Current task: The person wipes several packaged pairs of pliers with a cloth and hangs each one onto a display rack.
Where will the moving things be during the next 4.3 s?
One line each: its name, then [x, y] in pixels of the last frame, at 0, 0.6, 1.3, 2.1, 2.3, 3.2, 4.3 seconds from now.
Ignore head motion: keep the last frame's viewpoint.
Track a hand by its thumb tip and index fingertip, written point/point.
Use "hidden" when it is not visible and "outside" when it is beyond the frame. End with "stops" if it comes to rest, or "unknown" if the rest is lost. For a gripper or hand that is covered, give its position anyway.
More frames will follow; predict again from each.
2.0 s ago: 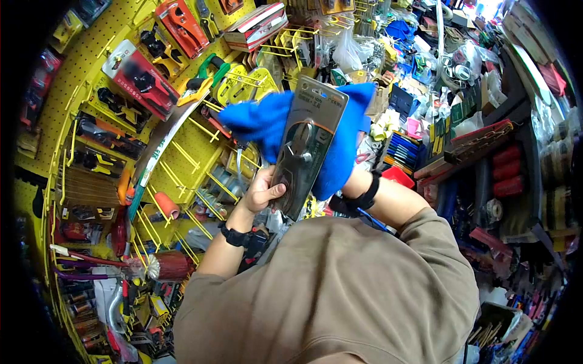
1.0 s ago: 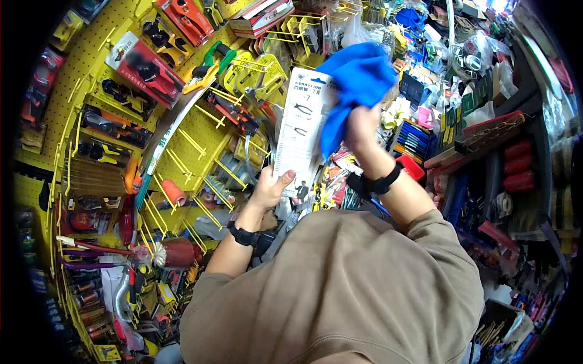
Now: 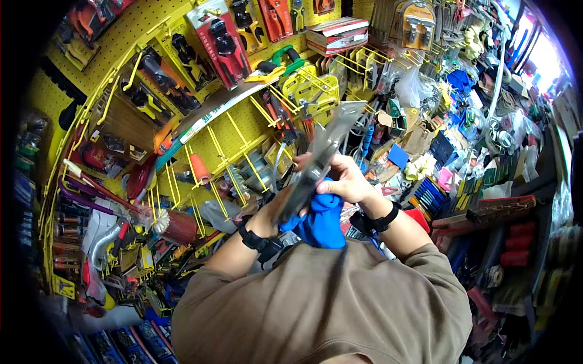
blue cloth: [321, 220] [220, 149] [237, 150] stops
black pliers in gray-green package: [319, 162] [410, 88] [481, 39] outside outside [385, 2] outside
left hand: [298, 176]/[317, 187] [217, 153]/[206, 153] [167, 193]/[162, 185] outside outside [379, 30]/[372, 30] outside
right hand: [315, 189]/[304, 163] [422, 106]/[422, 86] [492, 69]/[491, 47] outside outside [391, 45]/[405, 7] unknown

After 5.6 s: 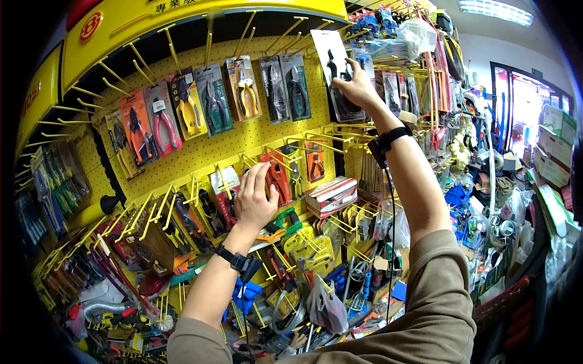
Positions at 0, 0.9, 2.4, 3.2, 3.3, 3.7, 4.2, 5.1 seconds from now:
black pliers in gray-green package: [339, 76] [283, 234] [301, 186] [347, 74] [346, 73] [345, 75] stops
left hand: [271, 183]/[266, 162] [245, 225]/[225, 188] [279, 174]/[276, 171] [271, 168]/[262, 164] stops
right hand: [335, 79]/[349, 56] [312, 284]/[313, 231] [304, 222]/[298, 155] [331, 61]/[333, 29] [329, 60]/[332, 28] [324, 62]/[330, 31] [328, 62]/[327, 28] [325, 67]/[322, 29]

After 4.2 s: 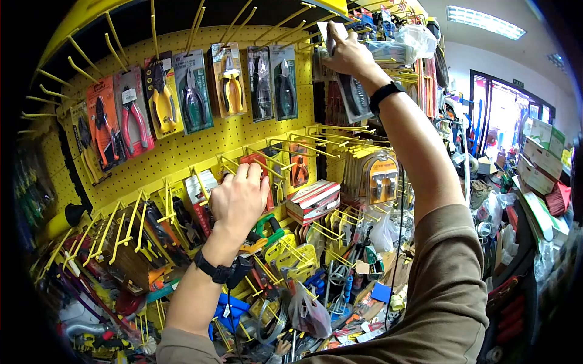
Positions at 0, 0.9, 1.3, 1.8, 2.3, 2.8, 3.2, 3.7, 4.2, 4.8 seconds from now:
blue cloth: [228, 314] [228, 314] [228, 314] [228, 314] [228, 314] [228, 314] [228, 314] [217, 311] [236, 315] [377, 340]
black pliers in gray-green package: [344, 73] [340, 73] [328, 72] [309, 81] [290, 83] [285, 82] [263, 111] hidden hidden hidden
left hand: [266, 179]/[254, 170] [265, 180]/[253, 172] [266, 179]/[254, 172] [264, 181]/[252, 171] [264, 184]/[251, 172] [265, 186]/[252, 174] [263, 178]/[248, 156] [193, 287]/[189, 280] [214, 311]/[210, 303] [393, 318]/[381, 313]
right hand: [330, 58]/[333, 21] [325, 62]/[327, 21] [315, 55]/[329, 19] [291, 72]/[292, 51] [271, 72]/[286, 39] [271, 74]/[289, 48] [298, 237]/[305, 197] [237, 310]/[234, 290] [247, 312]/[250, 304] [390, 336]/[384, 326]

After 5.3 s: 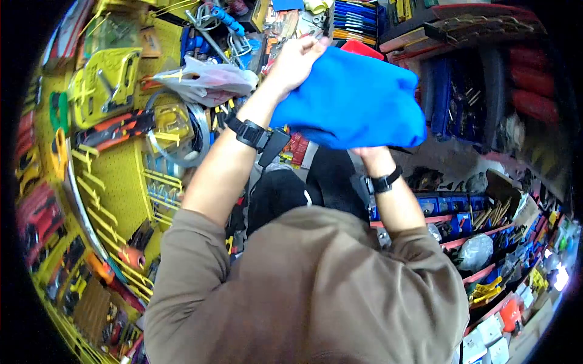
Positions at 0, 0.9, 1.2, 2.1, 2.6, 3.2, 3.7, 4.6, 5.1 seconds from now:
blue cloth: [351, 100] [349, 76] [358, 78] [362, 97] [276, 129] [186, 179] [199, 238] [110, 240] [197, 220]
black pliers in gray-green package: hidden [302, 98] [301, 99] [300, 95] [256, 84] [126, 194] [108, 233] [165, 214] [178, 209]
left hand: [328, 41]/[326, 55] [310, 112]/[303, 112] [310, 114]/[300, 114] [301, 112]/[298, 113] [255, 132]/[253, 134] [180, 254]/[180, 242] [168, 292]/[165, 286] [182, 273]/[175, 269] [117, 243]/[119, 236]
right hand: [343, 96]/[335, 78] [336, 70]/[343, 66] [343, 72]/[350, 67] [348, 89]/[353, 84] [274, 129]/[270, 118] [179, 205]/[153, 177] [173, 230]/[178, 228] [78, 216]/[78, 200] [186, 225]/[173, 207]

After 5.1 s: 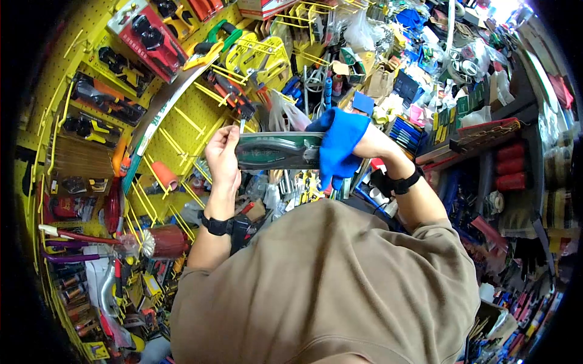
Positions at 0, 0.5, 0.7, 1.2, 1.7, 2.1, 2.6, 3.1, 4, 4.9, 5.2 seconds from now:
blue cloth: [339, 144] [325, 165] [316, 156] [301, 155] [291, 115] [317, 165] [332, 135] [332, 73] [315, 118] [295, 144] [323, 145]
black pliers in gray-green package: [293, 150] [286, 154] [278, 142] [272, 141] [295, 147] [267, 134] [270, 108] [314, 144] [293, 158] [294, 109] [300, 87]
left hand: [234, 127]/[236, 126] [239, 107]/[244, 109] [221, 114]/[237, 111] [230, 103]/[247, 105] [267, 108]/[273, 119] [219, 94]/[236, 93] [238, 94]/[283, 86] [291, 97]/[324, 99] [264, 123]/[287, 112] [279, 154]/[287, 147] [300, 155]/[301, 148]
right hand: [330, 142]/[327, 131] [319, 165]/[315, 158] [309, 154]/[306, 148] [296, 152]/[289, 146] [286, 117]/[285, 118] [309, 164]/[303, 161] [322, 152]/[314, 138] [315, 107]/[309, 80] [307, 139]/[298, 116] [294, 127]/[292, 114] [319, 150]/[314, 129]

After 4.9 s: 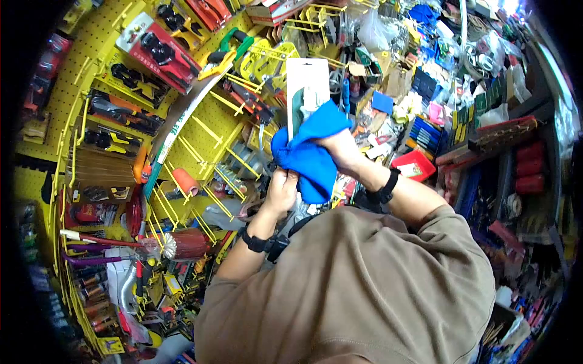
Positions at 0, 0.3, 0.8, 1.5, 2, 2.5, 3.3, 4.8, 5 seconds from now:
blue cloth: [310, 152] [336, 153] [311, 152] [313, 103] [282, 49] [262, 48] [256, 84] stops
black pliers in gray-green package: [308, 116] [312, 95] [269, 95] outside outside hidden hidden hidden hidden
left hand: [295, 162]/[303, 154] [315, 163]/[315, 156] [302, 154]/[285, 133] [289, 99]/[246, 55] [250, 54]/[228, 45] [241, 58]/[234, 41] [244, 91]/[237, 82] stops
right hand: [308, 135]/[306, 122] [332, 159]/[327, 138] [301, 157]/[290, 151] outside unknown

